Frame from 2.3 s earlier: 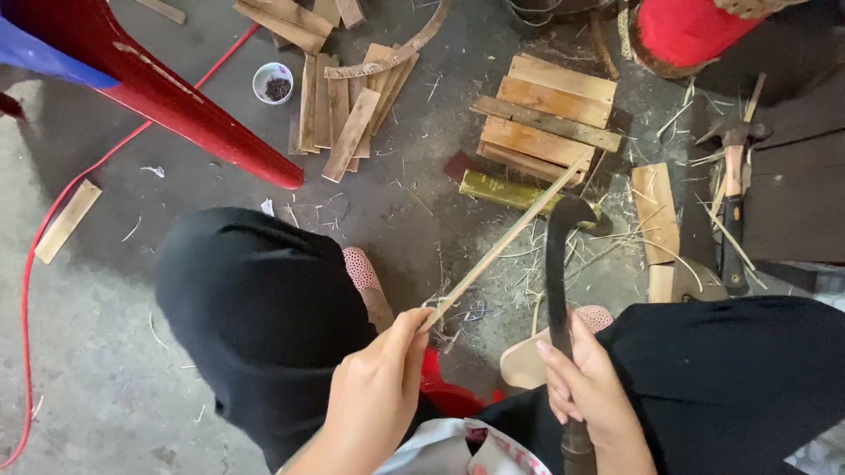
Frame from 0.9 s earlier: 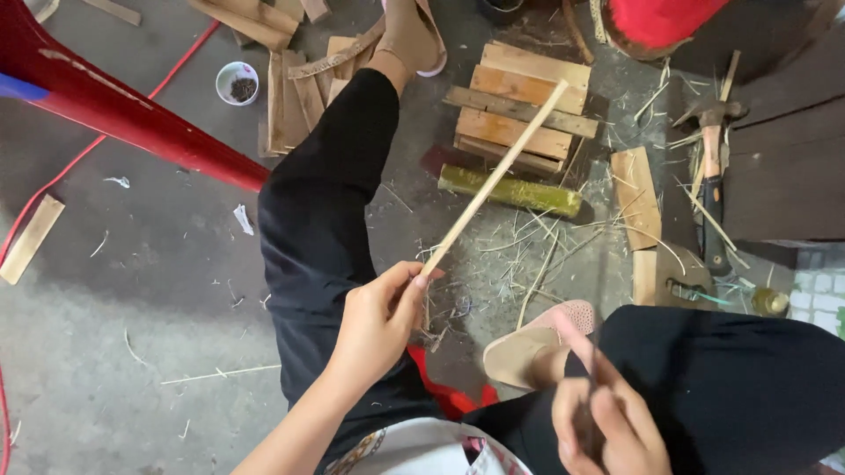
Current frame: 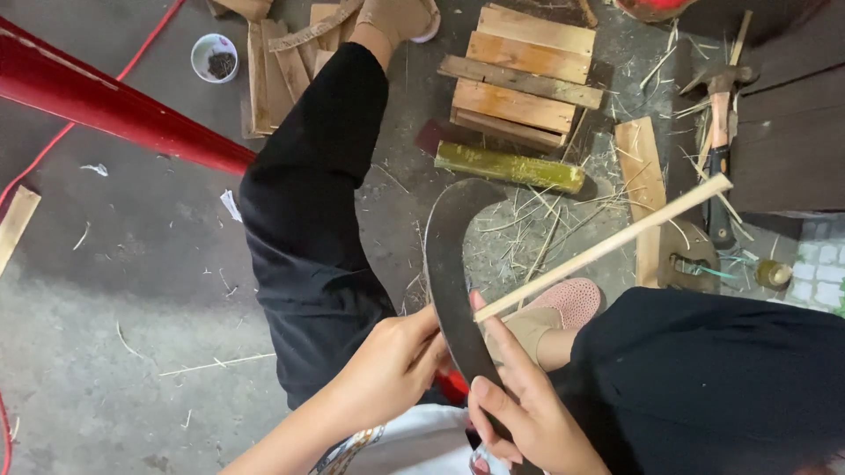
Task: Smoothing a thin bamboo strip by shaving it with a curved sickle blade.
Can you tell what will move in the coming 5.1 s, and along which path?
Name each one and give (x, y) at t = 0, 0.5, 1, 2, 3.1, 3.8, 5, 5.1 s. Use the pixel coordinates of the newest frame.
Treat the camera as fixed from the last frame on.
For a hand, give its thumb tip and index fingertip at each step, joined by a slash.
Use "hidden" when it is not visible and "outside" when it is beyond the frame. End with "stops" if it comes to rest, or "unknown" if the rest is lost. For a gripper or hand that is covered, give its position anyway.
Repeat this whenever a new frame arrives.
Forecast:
thin bamboo strip: (508, 301) (475, 332) (429, 352) (464, 327) (474, 352) (472, 268) (487, 305) (479, 306)
curved sickle: (457, 323) (441, 340) (541, 297) (430, 347) (452, 341) (451, 334) (509, 304) (497, 303)
left hand: (446, 340)/(465, 326) (432, 370)/(438, 381) (412, 368)/(429, 357) (422, 357)/(419, 359) (393, 426)/(411, 405) (418, 325)/(435, 318) (447, 335)/(456, 301) (463, 317)/(476, 316)
right hand: (474, 387)/(479, 299) (460, 413)/(474, 319) (536, 336)/(534, 293) (452, 403)/(464, 316) (485, 423)/(487, 370) (479, 417)/(470, 333) (520, 353)/(510, 286) (512, 357)/(501, 290)

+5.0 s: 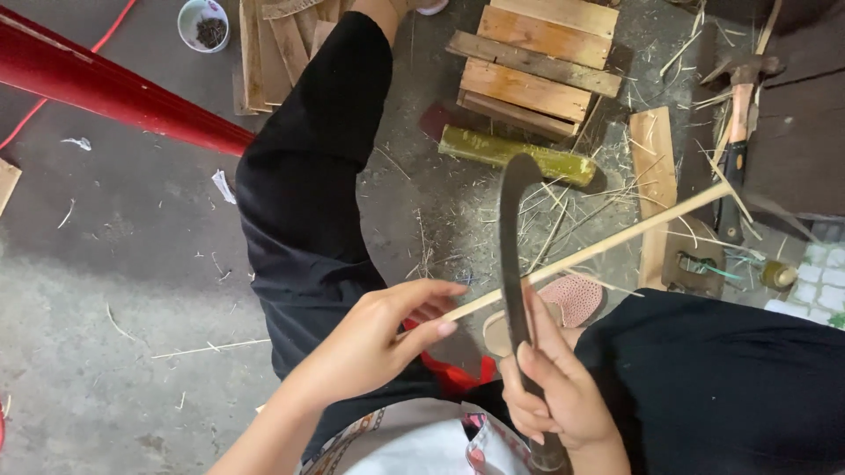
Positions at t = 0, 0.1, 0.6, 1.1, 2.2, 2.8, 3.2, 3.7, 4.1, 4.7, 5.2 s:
thin bamboo strip: (491, 298) (483, 299) (449, 278) (446, 301) (440, 286) (439, 306) (430, 297) (441, 291) (434, 306) (437, 305) (440, 311)
curved sickle: (514, 297) (501, 296) (491, 299) (497, 296) (508, 299) (526, 296) (555, 293) (482, 297) (461, 308) (470, 306) (474, 302)
left hand: (449, 328)/(459, 293) (466, 309)/(479, 309) (441, 290)/(448, 295) (434, 312)/(445, 318) (424, 302)/(438, 310) (421, 321)/(433, 331) (414, 313)/(424, 317) (421, 307)/(433, 322) (431, 311)/(444, 323) (427, 314)/(442, 327) (427, 322)/(444, 333)
right hand: (523, 348)/(515, 279) (514, 352)/(505, 282) (499, 364)/(522, 278) (498, 359)/(518, 272) (508, 372)/(539, 271) (521, 362)/(543, 272) (543, 370)/(597, 267) (490, 371)/(516, 275) (476, 379)/(486, 286) (478, 376)/(507, 281) (483, 379)/(495, 292)

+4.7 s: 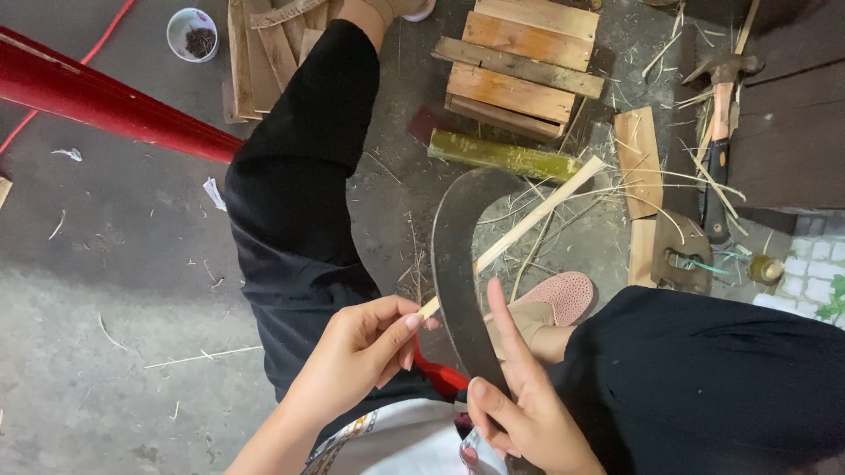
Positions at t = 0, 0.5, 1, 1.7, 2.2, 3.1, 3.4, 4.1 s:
thin bamboo strip: (428, 310) (431, 315) (431, 317) (438, 310) (445, 317) (473, 328) (388, 362) (446, 271)
curved sickle: (459, 310) (464, 306) (465, 307) (495, 306) (421, 333) (378, 367) (577, 298) (422, 326)
left hand: (418, 320)/(433, 332) (418, 328)/(436, 338) (419, 329)/(430, 342) (424, 328)/(432, 336) (415, 343)/(431, 336) (381, 399)/(397, 387) (349, 404)/(362, 386) (423, 307)/(437, 278)
right hand: (469, 380)/(497, 284) (475, 382)/(485, 296) (474, 381)/(500, 283) (496, 369)/(524, 275) (444, 398)/(449, 322) (418, 444)/(417, 375) (565, 329)/(560, 295) (457, 418)/(424, 368)

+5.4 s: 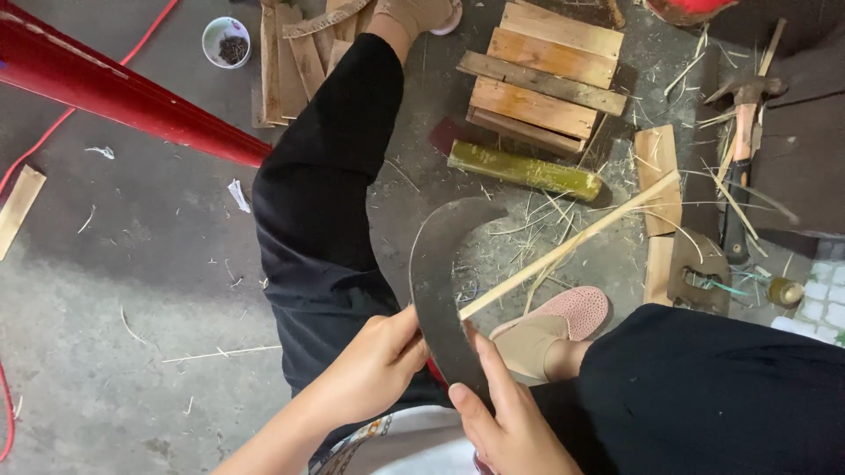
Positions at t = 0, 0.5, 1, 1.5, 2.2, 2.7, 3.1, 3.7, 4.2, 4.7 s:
thin bamboo strip: (482, 302) (485, 313) (489, 314) (492, 320) (492, 307) (455, 317) (433, 324) (456, 318) (438, 324) (429, 326)
curved sickle: (441, 330) (430, 336) (455, 325) (416, 344) (445, 326) (504, 309) (514, 303) (497, 306) (466, 313) (459, 323)
left hand: (430, 344)/(445, 337) (427, 369)/(440, 383) (424, 368)/(445, 348) (410, 377)/(405, 395) (426, 358)/(443, 367) (404, 355)/(440, 332) (392, 347)/(419, 341) (477, 314)/(480, 322) (443, 336)/(463, 325) (429, 345)/(438, 346)
right hand: (463, 394)/(461, 331) (455, 407)/(440, 391) (471, 396)/(459, 375) (450, 429)/(437, 407) (472, 423)/(468, 373) (505, 356)/(491, 351) (512, 350)/(522, 293) (499, 356)/(516, 299) (478, 373)/(496, 317) (470, 388)/(481, 322)

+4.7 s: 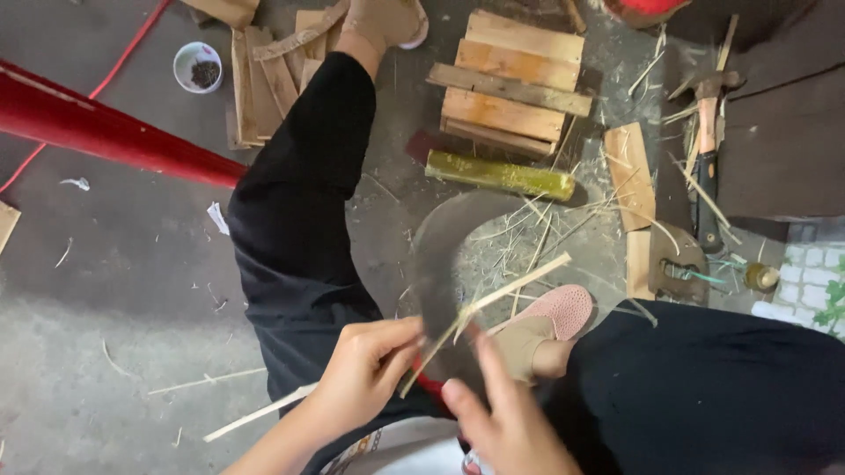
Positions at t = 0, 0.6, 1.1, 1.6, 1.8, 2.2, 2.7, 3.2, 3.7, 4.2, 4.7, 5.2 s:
thin bamboo strip: (409, 336) (379, 312) (440, 299) (438, 322) (436, 325) (441, 325) (460, 307) (443, 330) (396, 306) (398, 298) (400, 300) (398, 288)
curved sickle: (441, 330) (623, 292) (521, 301) (537, 298) (539, 294) (547, 296) (432, 322) (411, 337) (555, 298) (508, 294) (505, 298) (522, 293)
left hand: (411, 355)/(420, 356) (355, 339)/(370, 322) (432, 309)/(451, 297) (364, 304)/(372, 294) (378, 335)/(373, 277) (431, 337)/(439, 349) (425, 343)/(426, 362) (414, 362)/(429, 349) (384, 324)/(396, 321) (395, 308)/(400, 298) (398, 314)/(399, 305) (392, 307)/(402, 303)
right hand: (455, 394)/(463, 328) (611, 315)/(599, 263) (524, 345)/(506, 274) (543, 330)/(532, 268) (544, 328)/(534, 263) (534, 340)/(535, 261) (446, 390)/(450, 299) (433, 395)/(436, 338) (540, 338)/(534, 273) (501, 348)/(510, 282) (495, 343)/(505, 284) (513, 347)/(514, 284)

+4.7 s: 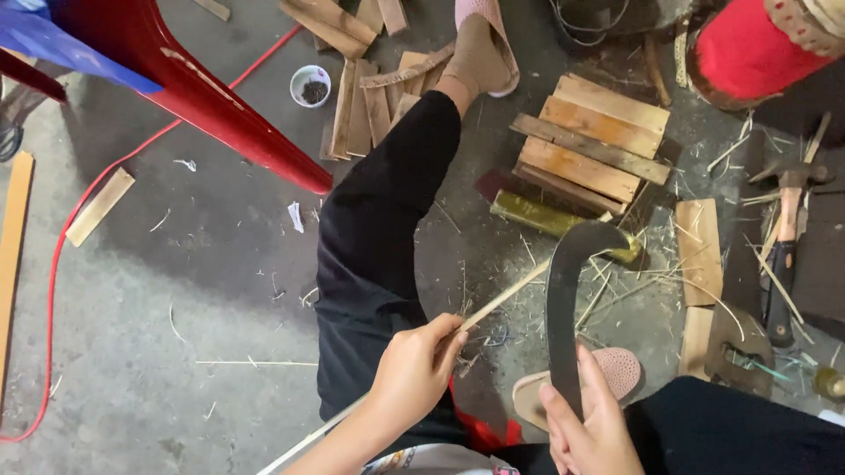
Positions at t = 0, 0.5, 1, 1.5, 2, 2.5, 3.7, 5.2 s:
thin bamboo strip: (462, 329) (465, 317) (509, 350) (513, 357) (515, 355) (520, 347) (557, 335) (544, 318)
curved sickle: (561, 350) (583, 347) (532, 349) (531, 347) (545, 350) (561, 355) (524, 353) (522, 351)
left hand: (459, 341)/(461, 333) (456, 333)/(465, 332) (504, 358)/(512, 367) (506, 368)/(514, 375) (508, 381)/(516, 355) (495, 362)/(499, 366) (502, 360)/(507, 352) (480, 352)/(485, 365)
right hand: (546, 391)/(561, 336) (567, 398)/(574, 337) (536, 408)/(556, 337) (533, 400)/(551, 335) (547, 395)/(560, 334) (559, 394)/(574, 329) (526, 406)/(538, 341) (511, 399)/(544, 324)

